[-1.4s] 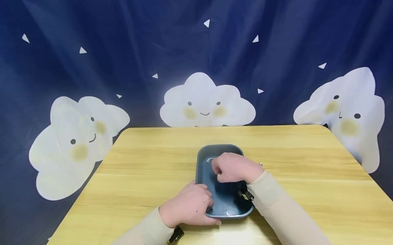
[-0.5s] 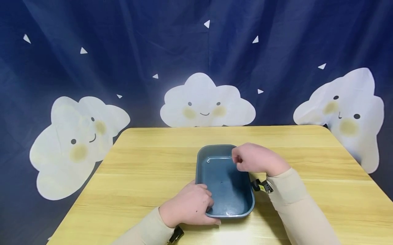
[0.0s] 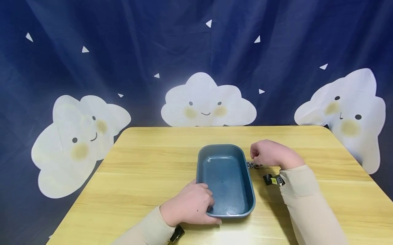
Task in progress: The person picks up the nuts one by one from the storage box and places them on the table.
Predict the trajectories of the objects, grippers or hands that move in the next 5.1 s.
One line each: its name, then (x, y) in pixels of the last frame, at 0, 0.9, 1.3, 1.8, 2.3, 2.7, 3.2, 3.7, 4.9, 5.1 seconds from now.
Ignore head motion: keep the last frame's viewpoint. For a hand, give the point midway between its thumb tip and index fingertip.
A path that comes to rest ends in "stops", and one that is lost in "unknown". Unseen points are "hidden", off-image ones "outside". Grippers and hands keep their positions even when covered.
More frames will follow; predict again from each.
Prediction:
right hand: (255, 160) (256, 162) (255, 161) (250, 156) (241, 156) (232, 159) (222, 159) (216, 164) (209, 170) (209, 171)

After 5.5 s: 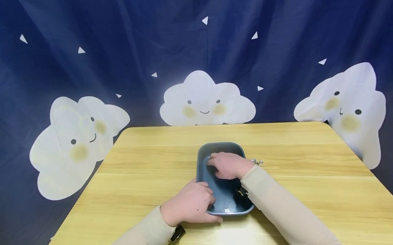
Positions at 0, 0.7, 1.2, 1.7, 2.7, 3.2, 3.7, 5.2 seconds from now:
right hand: (211, 170) (219, 176) (220, 173) (223, 166) (241, 153) (254, 155) (258, 157) unknown

